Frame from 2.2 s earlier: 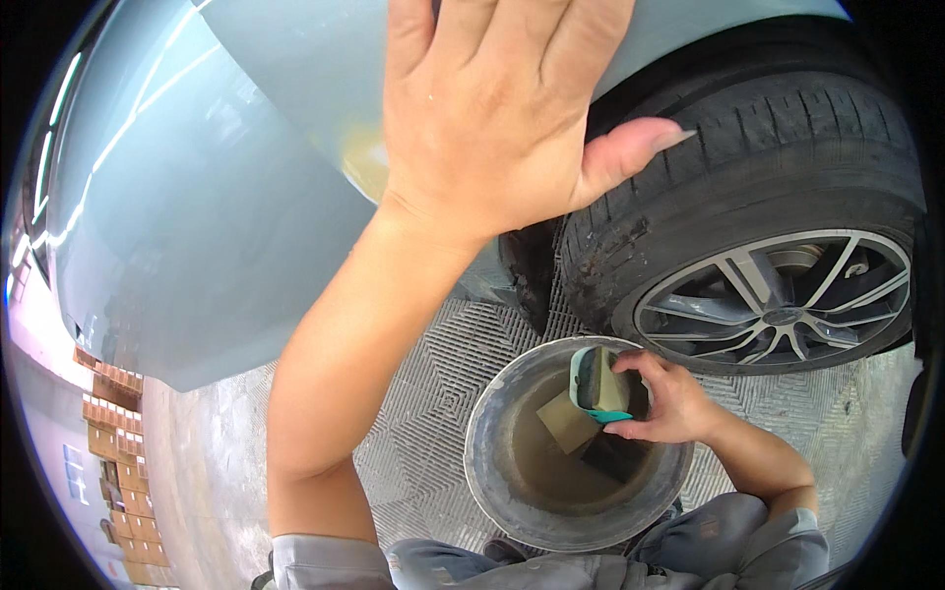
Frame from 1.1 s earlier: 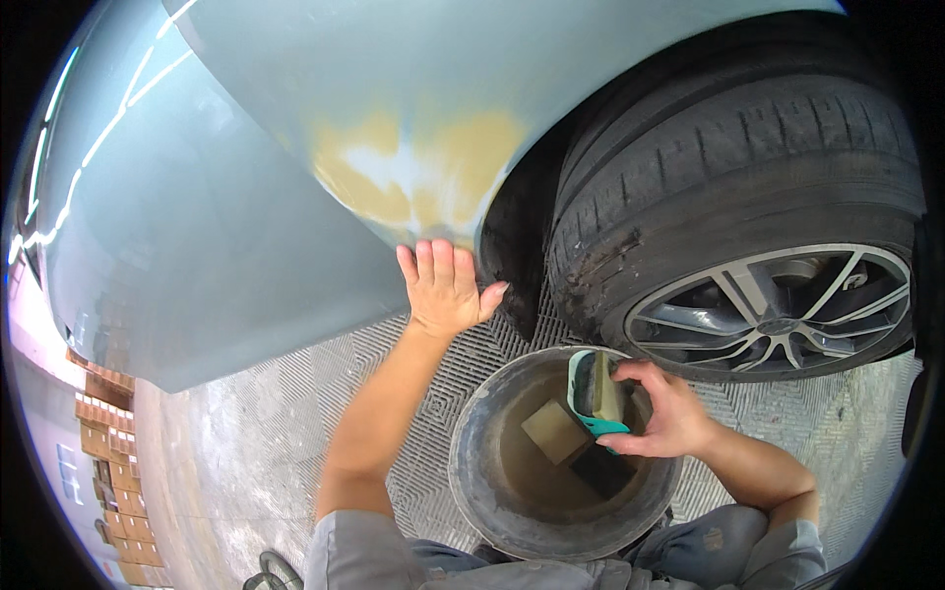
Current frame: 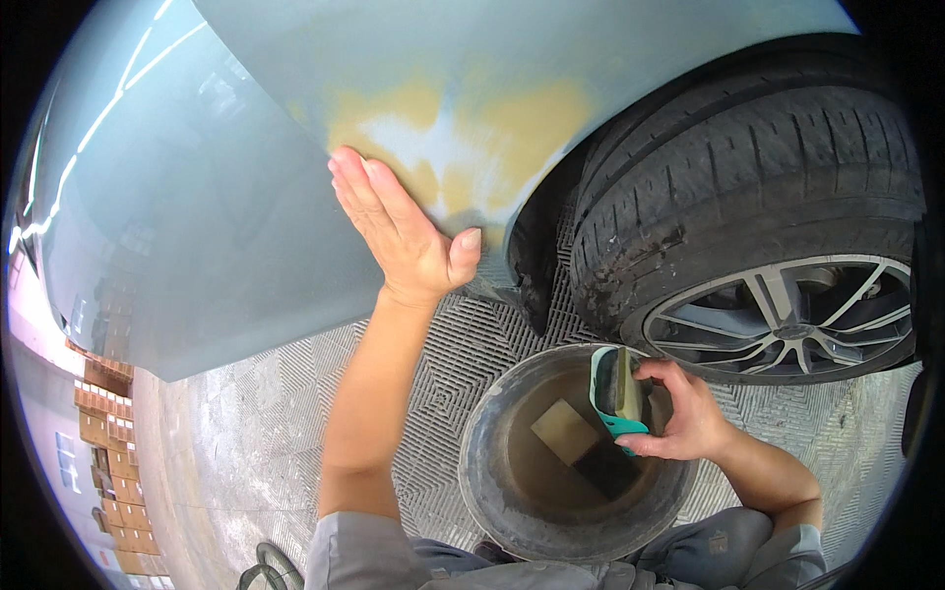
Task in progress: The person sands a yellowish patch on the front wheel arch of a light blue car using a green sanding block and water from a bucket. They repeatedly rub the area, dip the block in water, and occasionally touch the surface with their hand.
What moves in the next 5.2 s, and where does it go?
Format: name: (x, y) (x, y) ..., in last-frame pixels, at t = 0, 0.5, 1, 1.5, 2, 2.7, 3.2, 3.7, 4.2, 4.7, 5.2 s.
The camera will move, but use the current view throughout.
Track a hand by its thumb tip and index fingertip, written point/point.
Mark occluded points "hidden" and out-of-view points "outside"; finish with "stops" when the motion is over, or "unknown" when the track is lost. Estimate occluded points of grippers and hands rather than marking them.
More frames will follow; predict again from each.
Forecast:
gray plastic bucket: (577, 454) (579, 456) (578, 456) (586, 447) (599, 435) stops
green sanding block: (619, 392) (618, 394) (615, 395) (616, 406) (564, 418) (351, 264) (315, 199) (398, 252) (306, 172) (307, 174) (395, 243)
left hand: (485, 237)/(367, 154) (502, 269)/(412, 211) (494, 140)/(335, 28) (524, 252)/(444, 187) (563, 437)/(556, 418) (563, 427)/(559, 420) (565, 433)/(560, 419) (561, 433)/(555, 420) (568, 442)/(557, 419) stops
right hand: (622, 445)/(639, 375) (620, 438)/(637, 371) (619, 437)/(634, 370) (629, 427)/(636, 359) (616, 410)/(620, 344) (516, 204)/(398, 171) (491, 200)/(391, 154) (499, 232)/(422, 194) (459, 189)/(368, 140) (475, 146)/(374, 75) (517, 245)/(441, 195)

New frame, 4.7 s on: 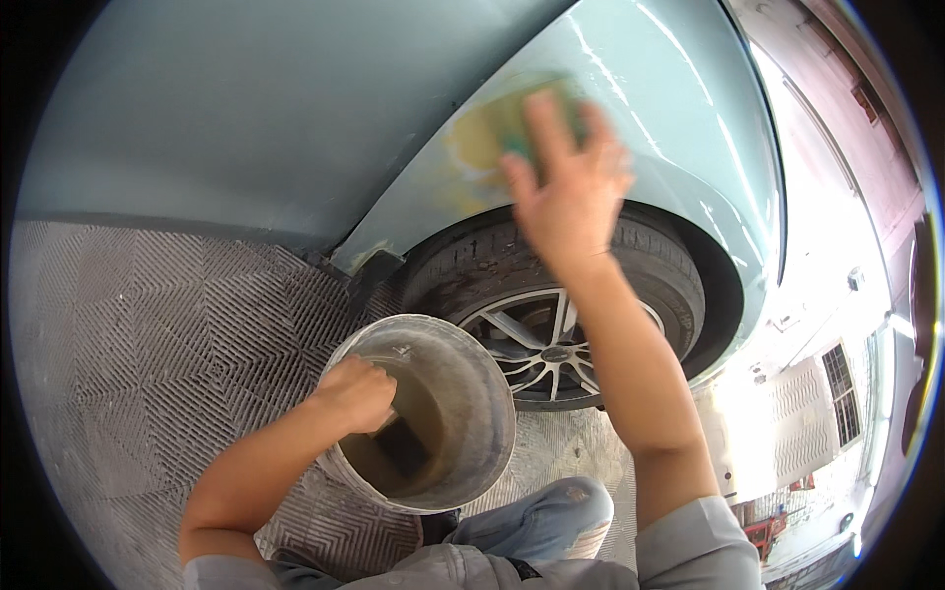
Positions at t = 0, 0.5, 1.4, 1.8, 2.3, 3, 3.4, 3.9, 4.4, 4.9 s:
green sanding block: (534, 121) (463, 172) (497, 143) (583, 120) (426, 433) (366, 435) stops
left hand: (384, 415)/(370, 397) (386, 412)/(372, 398) (384, 416)/(369, 399) (386, 413)/(370, 400) (386, 434)/(374, 428) (383, 426)/(367, 422) (381, 428)/(365, 426) (378, 426)/(365, 422) (378, 417)/(371, 414) (382, 362)/(391, 350)
right hand: (514, 161)/(532, 102) (456, 223)/(449, 165) (483, 186)/(489, 126) (546, 141)/(593, 91) (416, 434)/(399, 400) (405, 361)/(412, 371) (609, 58)/(637, 13) (424, 217)/(446, 137) (453, 217)/(463, 137) (392, 396)/(386, 391)

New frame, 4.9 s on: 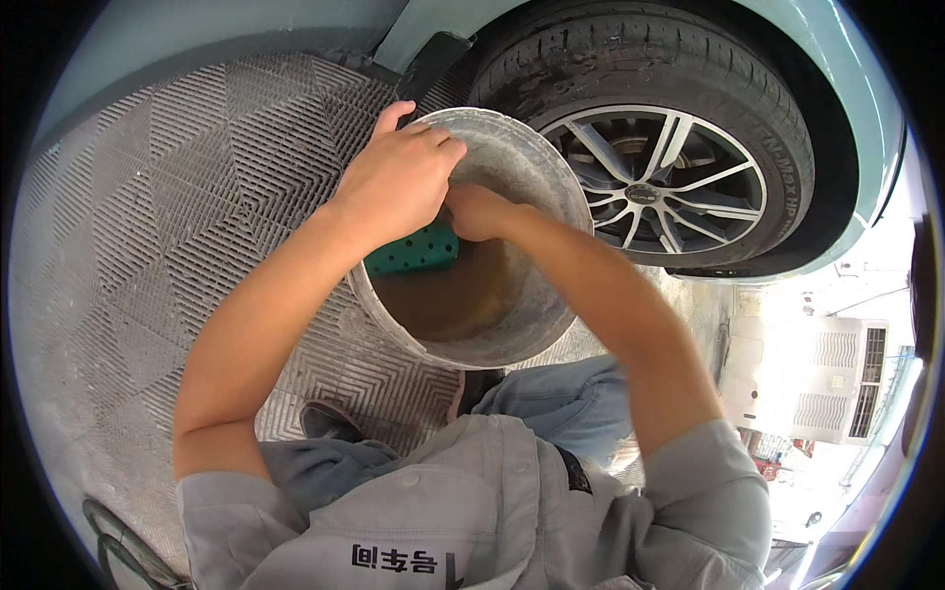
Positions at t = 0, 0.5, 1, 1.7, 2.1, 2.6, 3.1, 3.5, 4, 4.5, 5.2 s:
red and dark gray sanding pad: hidden hidden (518, 213) hidden hidden hidden hidden hidden outside outside hidden
left hand: (438, 172)/(450, 158) (433, 192)/(436, 175) (469, 210)/(456, 160) (445, 224)/(431, 197) (449, 225)/(432, 204) (450, 225)/(433, 202) (449, 226)/(430, 203) (446, 223)/(425, 203) (443, 231)/(424, 205) (447, 222)/(425, 209) (441, 217)/(423, 211)
right hand: (447, 219)/(440, 214) (438, 261)/(440, 263) (535, 234)/(517, 220) unknown

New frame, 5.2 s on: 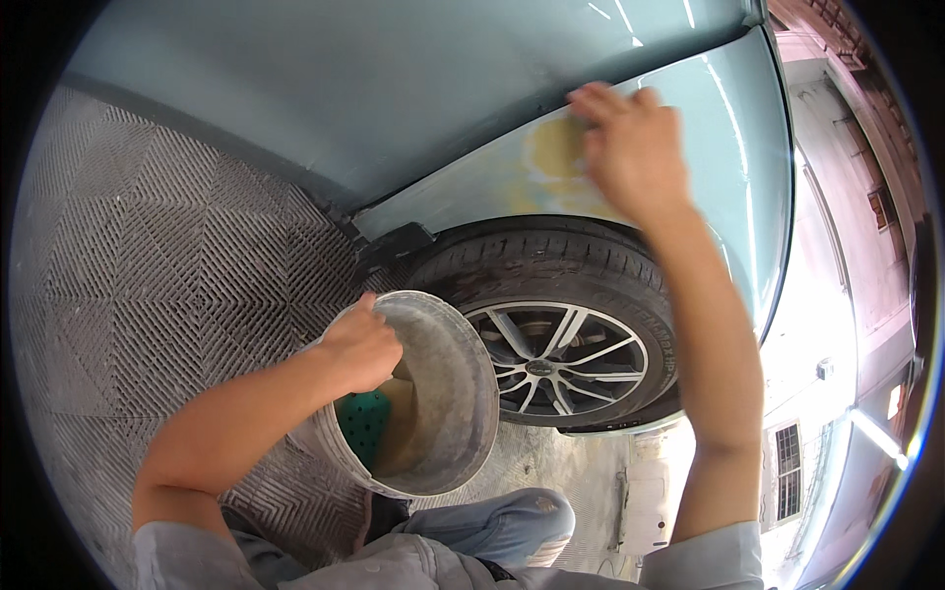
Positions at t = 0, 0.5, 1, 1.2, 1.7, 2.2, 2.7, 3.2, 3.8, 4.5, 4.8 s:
red and dark gray sanding pad: (588, 109) (453, 184) (452, 177) (580, 111) (473, 237) (420, 331) (392, 382) (493, 303) (569, 236) (519, 223) (495, 227)
right hand: (601, 134)/(578, 102) (471, 204)/(454, 166) (468, 192)/(459, 167) (593, 138)/(576, 104) (474, 253)/(466, 216) (359, 396)/(360, 382) (377, 371)/(382, 365) (492, 296)/(490, 289) (573, 211)/(579, 224) (498, 210)/(518, 223) (482, 216)/(504, 230)

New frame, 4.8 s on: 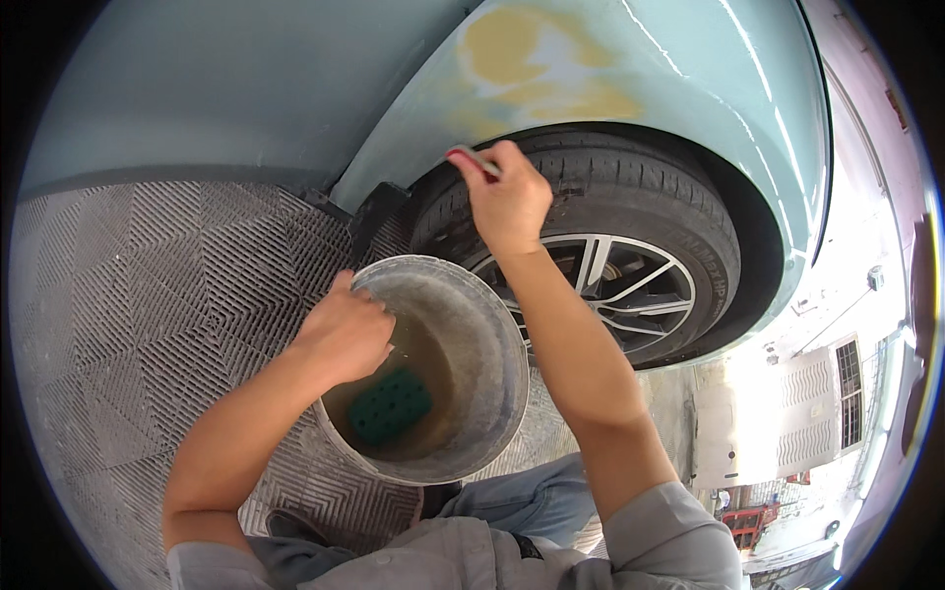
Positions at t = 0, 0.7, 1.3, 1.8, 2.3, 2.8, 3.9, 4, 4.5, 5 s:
red and dark gray sanding pad: (475, 164) (526, 166) (528, 169) (624, 156) (616, 143) (609, 132) (543, 144) (572, 152) (577, 159) (601, 163)
right hand: (457, 155)/(488, 164) (472, 168)/(524, 158) (462, 167)/(529, 141) (552, 144)/(611, 136) (539, 139)/(602, 127) (529, 139)/(594, 122) (479, 152)/(533, 114) (506, 164)/(558, 129) (508, 166)/(565, 138) (538, 162)/(563, 138)

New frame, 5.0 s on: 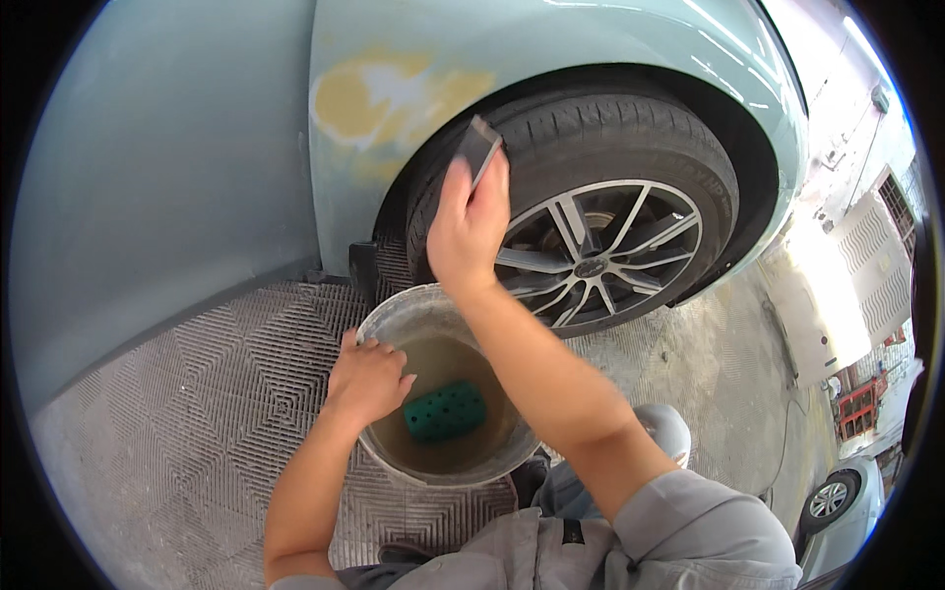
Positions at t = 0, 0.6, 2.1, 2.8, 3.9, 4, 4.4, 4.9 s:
red and dark gray sanding pad: (475, 150) (453, 135) (452, 383) (449, 421) stops
left hand: (408, 379)/(392, 369) (407, 380)/(392, 370) (397, 374)/(390, 372) (401, 377)/(390, 373) (466, 68)/outside (479, 68)/outside (420, 132)/(449, 14) (413, 129)/(450, 27)
right hand: (449, 169)/(463, 134) (431, 150)/(463, 118) (425, 386)/(442, 385) (438, 280)/(444, 292) (478, 371)/(479, 364) stops

